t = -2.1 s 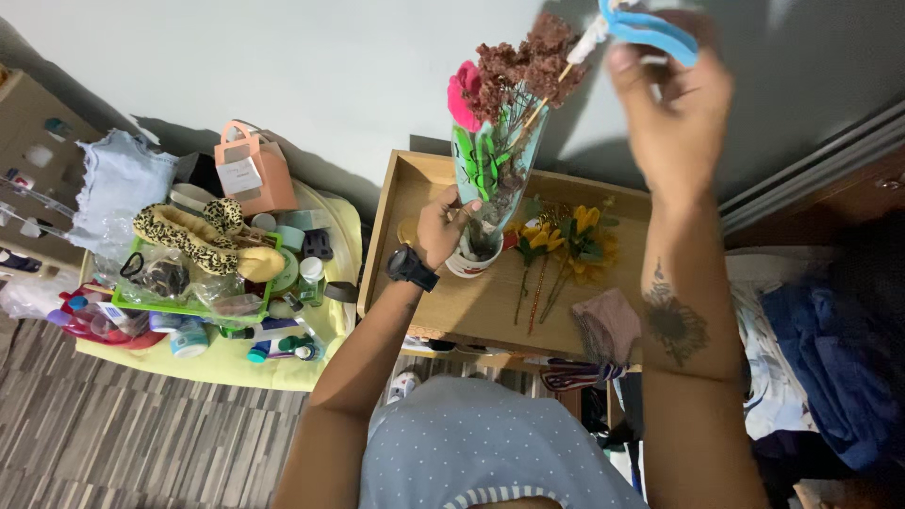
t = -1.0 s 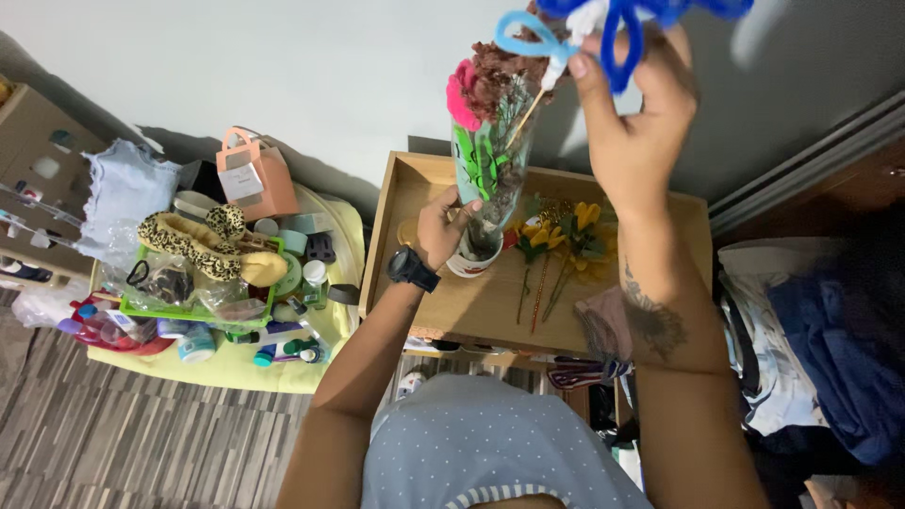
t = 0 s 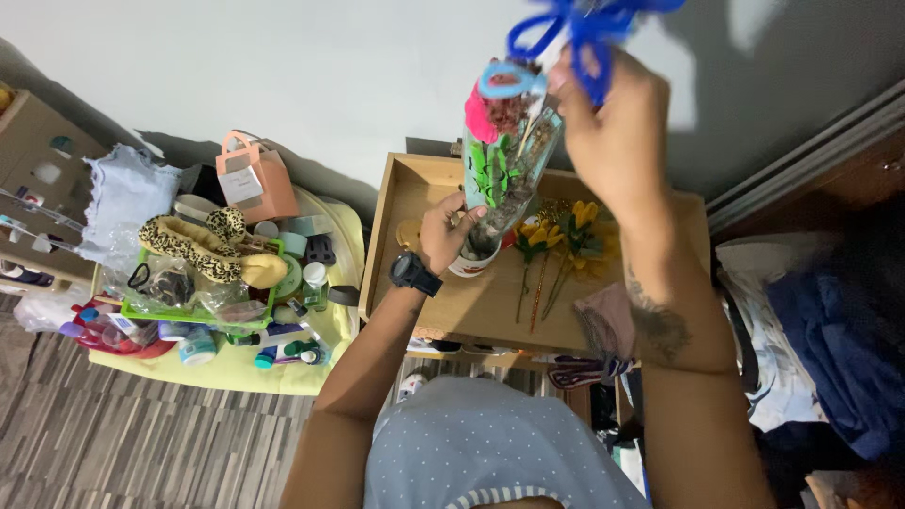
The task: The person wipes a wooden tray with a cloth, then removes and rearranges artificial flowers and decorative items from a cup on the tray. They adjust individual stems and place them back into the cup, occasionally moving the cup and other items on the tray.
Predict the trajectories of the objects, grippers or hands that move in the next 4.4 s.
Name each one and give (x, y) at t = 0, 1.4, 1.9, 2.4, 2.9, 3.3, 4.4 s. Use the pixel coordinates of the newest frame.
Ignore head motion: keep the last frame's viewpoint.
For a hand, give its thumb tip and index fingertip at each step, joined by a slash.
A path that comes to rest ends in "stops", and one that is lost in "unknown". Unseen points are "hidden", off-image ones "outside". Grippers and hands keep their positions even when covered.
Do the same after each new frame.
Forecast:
blue pipe-cleaner flower: (580, 31) (577, 72) (574, 84) (559, 84) (547, 82) (570, 77) (594, 28)
plastic-wrapped bouquet with pink flower: (506, 158) (503, 162) (504, 165) (500, 166) (495, 167) (504, 164) (515, 131)
left hand: (484, 211)/(481, 200) (483, 212)/(478, 197) (480, 207)/(479, 200) (476, 204)/(482, 193) (474, 203)/(478, 190) (477, 204)/(480, 193) (459, 207)/(460, 188)
right hand: (558, 69)/(559, 71) (549, 116)/(553, 111) (552, 130)/(557, 119) (556, 132)/(563, 112) (533, 135)/(536, 125) (568, 126)/(583, 105) (511, 190)/(510, 176)

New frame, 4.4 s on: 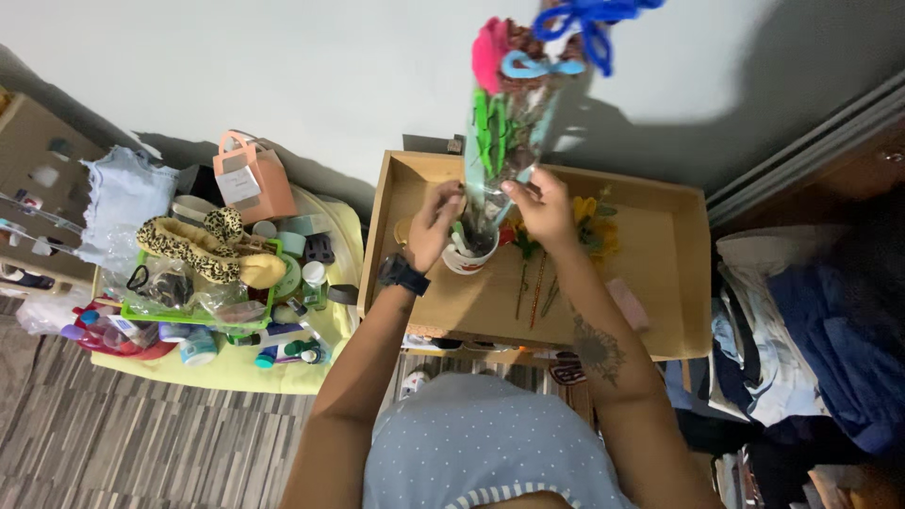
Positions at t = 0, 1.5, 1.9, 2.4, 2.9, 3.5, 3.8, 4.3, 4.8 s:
blue pipe-cleaner flower: (587, 20) (819, 40) (839, 51) (862, 63) (837, 48) (711, 47) (625, 58) (580, 32) (575, 17)
plastic-wrapped bouquet with pink flower: (509, 124) (635, 107) (716, 117) (683, 119) (657, 128) (562, 119) (510, 132) (497, 105) (501, 99)
single yellow artificial tulip: hidden (421, 165) (498, 172) (511, 202) (519, 216) (459, 196) (443, 199) (434, 202) (432, 209)
left hand: (455, 202)/(456, 183) (442, 191)/(425, 165) (498, 202)/(497, 172) (503, 227)/(499, 191) (508, 231)/(512, 201) (466, 221)/(459, 182) (457, 222)/(448, 190) (454, 221)/(440, 195) (453, 225)/(447, 205)
right hand: (506, 184)/(505, 170) (584, 173)/(590, 177) (669, 176)/(681, 177) (631, 189)/(647, 199) (613, 194)/(623, 185) (528, 185)/(534, 189) (500, 190)/(501, 188) (496, 168)/(495, 160) (494, 161)/(493, 150)

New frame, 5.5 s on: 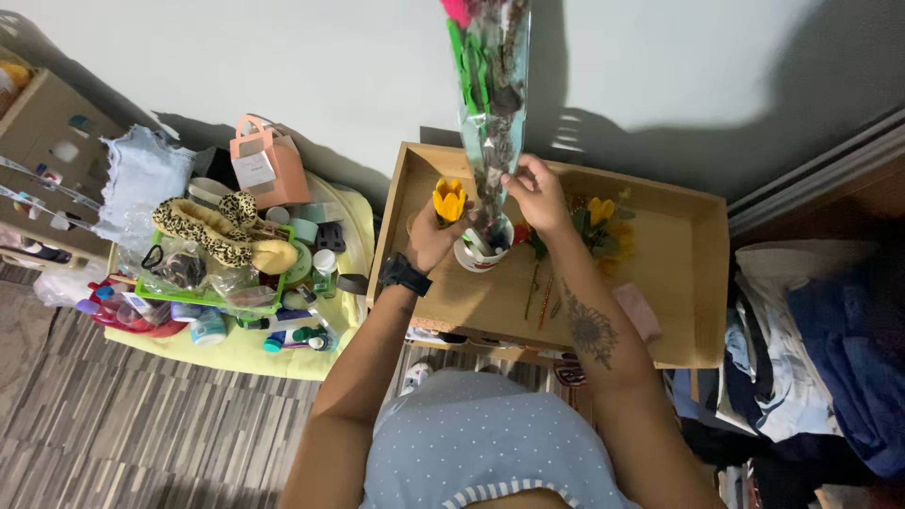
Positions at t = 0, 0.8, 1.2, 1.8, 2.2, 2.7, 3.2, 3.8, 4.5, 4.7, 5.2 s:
blue pipe-cleaner flower: (624, 11) (639, 12) (651, 7) (654, 25) outside outside outside outside outside outside outside
plastic-wrapped bouquet with pink flower: (491, 99) (560, 103) (563, 100) (540, 104) (521, 68) (457, 46) (415, 53) (407, 36) (448, 39) (448, 40) (440, 47)
white mug with red handle: (484, 245) (483, 243) (486, 239) (476, 193) (444, 184) (426, 186) stops
single yellow artificial tulip: (448, 201) (433, 238) (445, 245) (440, 194) (412, 176) (390, 170) (391, 168) (392, 172) (384, 182) (379, 183) (430, 226)
left hand: (472, 218)/(463, 197) (452, 258)/(442, 235) (473, 262)/(463, 236) (469, 207)/(458, 195) (438, 188)/(439, 182) (414, 179)/(420, 178) (414, 186)/(419, 181) (410, 187)/(413, 177) (405, 196)/(413, 196) (401, 197)/(407, 194) (437, 246)/(423, 219)
right hand: (503, 177)/(504, 165) (529, 191)/(533, 174) (519, 210)/(514, 210) (503, 179)/(497, 176) (468, 167)/(465, 159) (443, 150)/(445, 146) (431, 148)/(445, 135) (427, 111)/(435, 113) (452, 110)/(480, 95) (455, 117)/(477, 100) (453, 239)/(446, 208)

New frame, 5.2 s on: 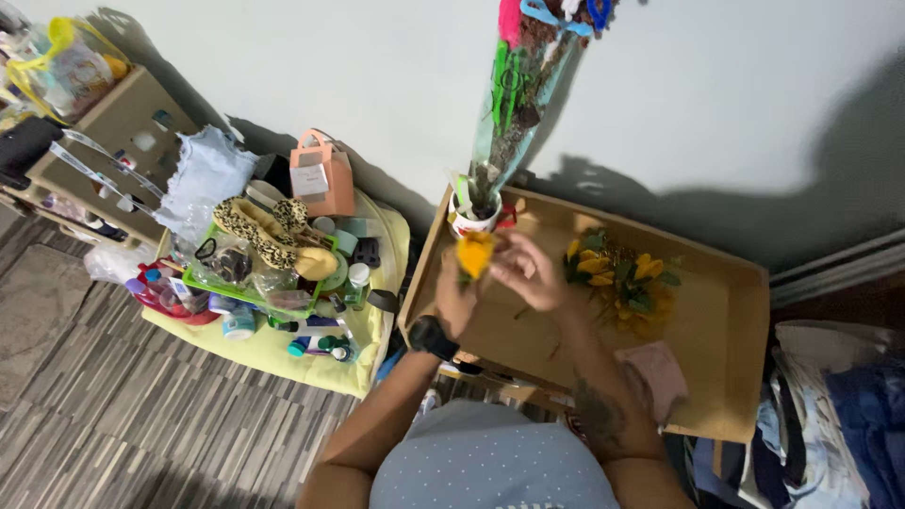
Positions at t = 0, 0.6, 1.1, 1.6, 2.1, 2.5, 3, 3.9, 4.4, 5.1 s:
single yellow artificial tulip: (475, 254) (584, 274) (581, 283) (572, 288) (563, 289) (564, 296) (564, 299) (556, 300) (564, 304) (564, 303)
left hand: (478, 275)/(469, 248) (476, 221)/(434, 182) (455, 180)/(443, 160) (447, 196)/(441, 191) (452, 191)/(452, 184) (497, 196)/(497, 188) (505, 199)/(502, 183) (483, 214)/(442, 161) (456, 182)/(444, 169) (466, 206)/(465, 202)
right hand: (496, 270)/(494, 240) (569, 285)/(579, 267) (568, 293)/(574, 278) (560, 297)/(567, 282) (553, 298)/(561, 282) (554, 306)/(561, 289) (552, 310)/(560, 295) (545, 310)/(553, 293) (552, 313)/(562, 298) (551, 313)/(558, 298)

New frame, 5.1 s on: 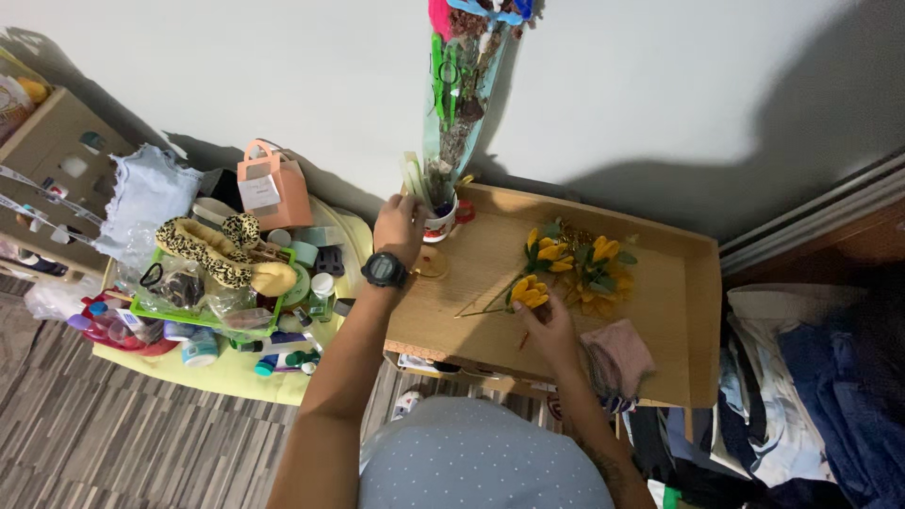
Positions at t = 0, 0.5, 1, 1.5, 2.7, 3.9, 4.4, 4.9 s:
single yellow artificial tulip: (530, 293) (530, 293) (530, 294) (534, 298) (534, 297) (527, 277) (519, 278) (513, 278)
left hand: (423, 206)/(421, 202) (398, 168)/(395, 160) (412, 180)/(410, 173) (420, 206)/(416, 196) (415, 190)/(410, 175) (501, 302)/(504, 296) (496, 302)/(501, 300) (493, 305)/(499, 300)
right hand: (519, 303)/(525, 288) (517, 304)/(523, 293) (518, 306)/(525, 292) (522, 308)/(530, 297) (521, 305)/(528, 293) (521, 291)/(540, 269) (509, 301)/(535, 280) (503, 314)/(500, 307)

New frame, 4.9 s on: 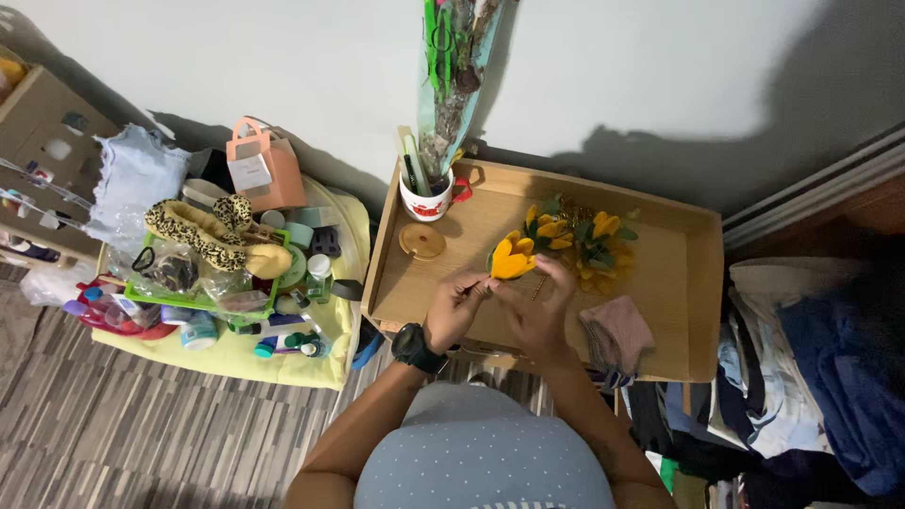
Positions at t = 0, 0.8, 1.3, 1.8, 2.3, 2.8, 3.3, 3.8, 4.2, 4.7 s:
single yellow artificial tulip: (511, 259) (507, 257) (507, 256) (519, 254) (523, 259) (525, 271) (502, 270) (510, 278) (503, 270) (495, 262)
left hand: (491, 286)/(496, 281) (490, 282)/(495, 284) (487, 279)/(493, 287) (497, 289)/(505, 288) (494, 291)/(495, 292) (492, 295)/(498, 288) (487, 291)/(487, 304) (490, 293)/(494, 295) (490, 291)/(493, 291) (488, 286)/(499, 289)
right hand: (500, 295)/(497, 289) (492, 296)/(498, 285) (498, 301)/(494, 293) (512, 283)/(535, 260) (492, 301)/(540, 246) (495, 287)/(547, 236) (488, 306)/(503, 252) (492, 287)/(504, 267) (487, 289)/(497, 263) (498, 292)/(499, 260)

